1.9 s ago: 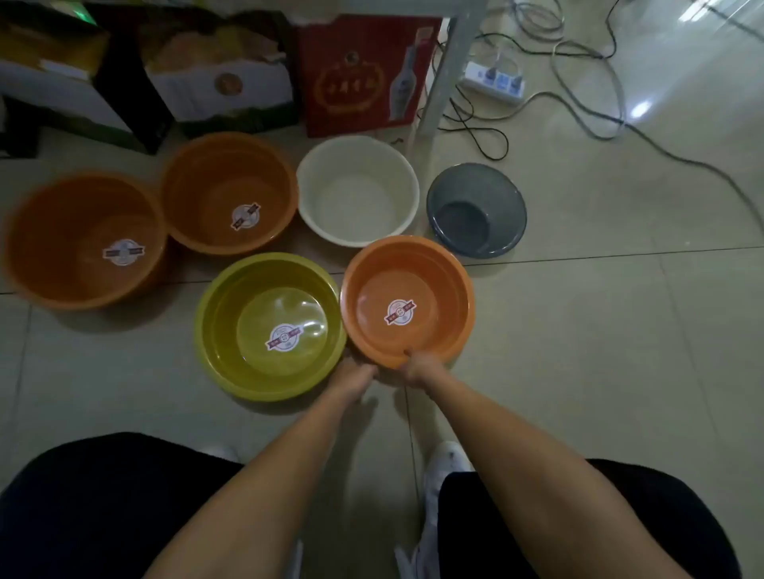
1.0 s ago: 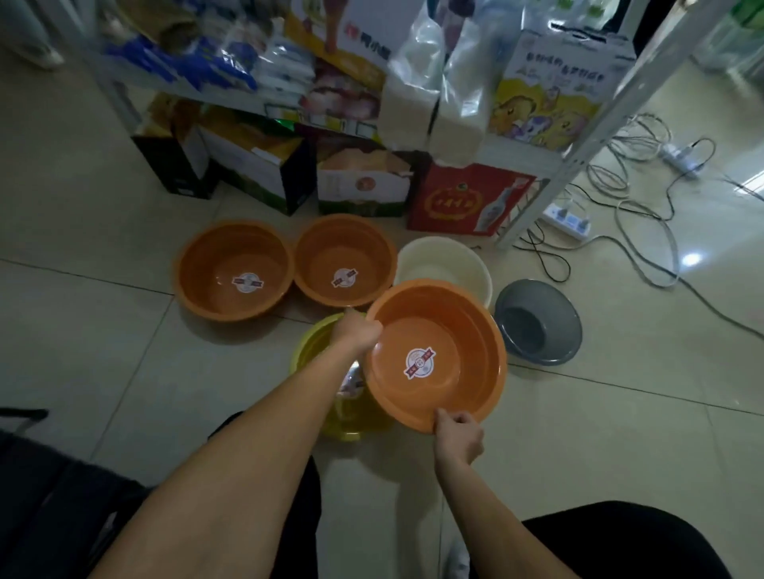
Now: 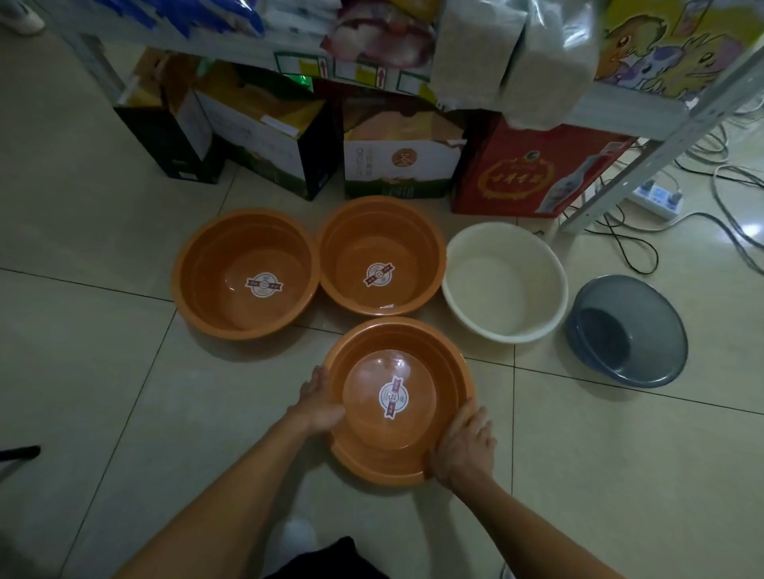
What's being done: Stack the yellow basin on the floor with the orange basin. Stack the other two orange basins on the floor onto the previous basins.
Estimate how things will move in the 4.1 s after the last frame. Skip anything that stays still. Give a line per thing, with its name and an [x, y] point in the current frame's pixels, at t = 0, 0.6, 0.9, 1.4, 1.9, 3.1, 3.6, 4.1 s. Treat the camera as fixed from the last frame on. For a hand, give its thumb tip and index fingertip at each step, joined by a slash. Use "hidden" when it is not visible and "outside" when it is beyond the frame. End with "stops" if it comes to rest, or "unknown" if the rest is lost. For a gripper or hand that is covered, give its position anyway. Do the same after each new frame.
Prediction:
orange plastic basin: [381, 255] [386, 247] [379, 258] [398, 384] [400, 407] [386, 349] hidden hidden
orange plastic basin: [246, 273] [246, 273] [246, 273] [246, 273] [246, 273] [234, 264] [394, 339] [389, 351]
left hand: [370, 399]/[330, 360] [363, 285]/[350, 274] [359, 271]/[345, 266] [331, 416]/[321, 386] [375, 418]/[331, 372] [206, 319]/[197, 308] [331, 353]/[334, 349] [348, 376]/[348, 372]
right hand: [427, 444]/[470, 401] [401, 289]/[410, 293] [406, 290]/[438, 280] [463, 441]/[492, 385] [424, 444]/[473, 404] [431, 357]/[430, 356] [442, 361]/[490, 335] [436, 357]/[453, 335]

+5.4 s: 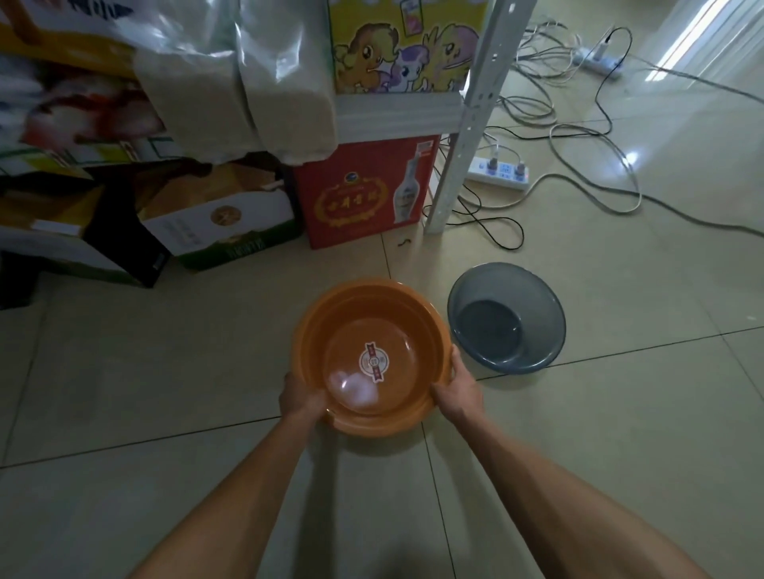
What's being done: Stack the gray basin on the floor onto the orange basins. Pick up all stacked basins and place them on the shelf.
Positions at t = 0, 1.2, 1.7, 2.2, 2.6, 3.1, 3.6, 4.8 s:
orange plastic basin: [372, 357] [375, 362] [375, 362] [373, 358] [364, 333] outside hidden hidden
gray translucent basin: [506, 318] [466, 250] [371, 353] [375, 354] [370, 330] [300, 64] hidden hidden
left hand: [327, 390]/[317, 386] [334, 329]/[331, 327] [344, 374]/[308, 345] [320, 383]/[291, 360] [307, 368]/[296, 370] outside unknown
right hand: [422, 371]/[445, 342] [515, 283]/[530, 287] [414, 380]/[427, 346] [412, 383]/[450, 340] [421, 356]/[458, 307] outside unknown

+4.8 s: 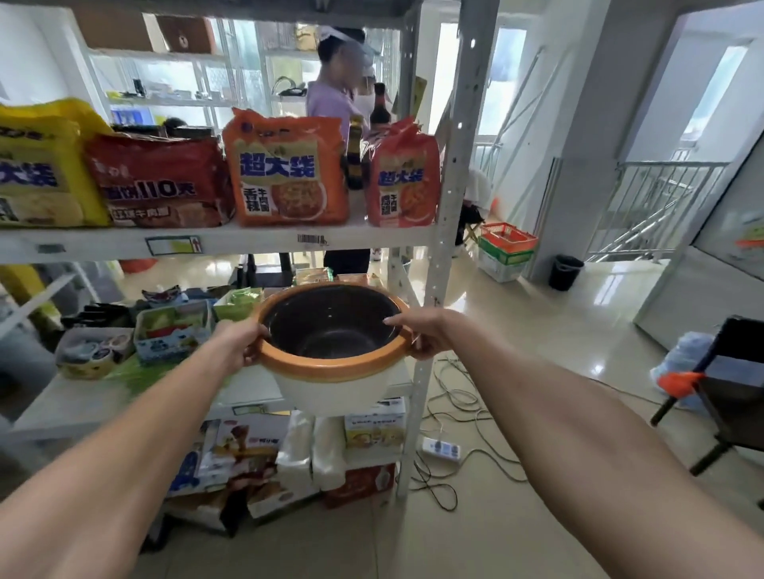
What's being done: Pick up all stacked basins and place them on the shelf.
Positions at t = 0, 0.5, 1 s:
gray translucent basin: [332, 322] [329, 342] [326, 336]
left hand: [266, 340]/[262, 334] [287, 364]/[288, 353] [293, 351]/[296, 343]
right hand: [385, 323]/[398, 337] [363, 358]/[374, 361] [363, 348]/[368, 342]

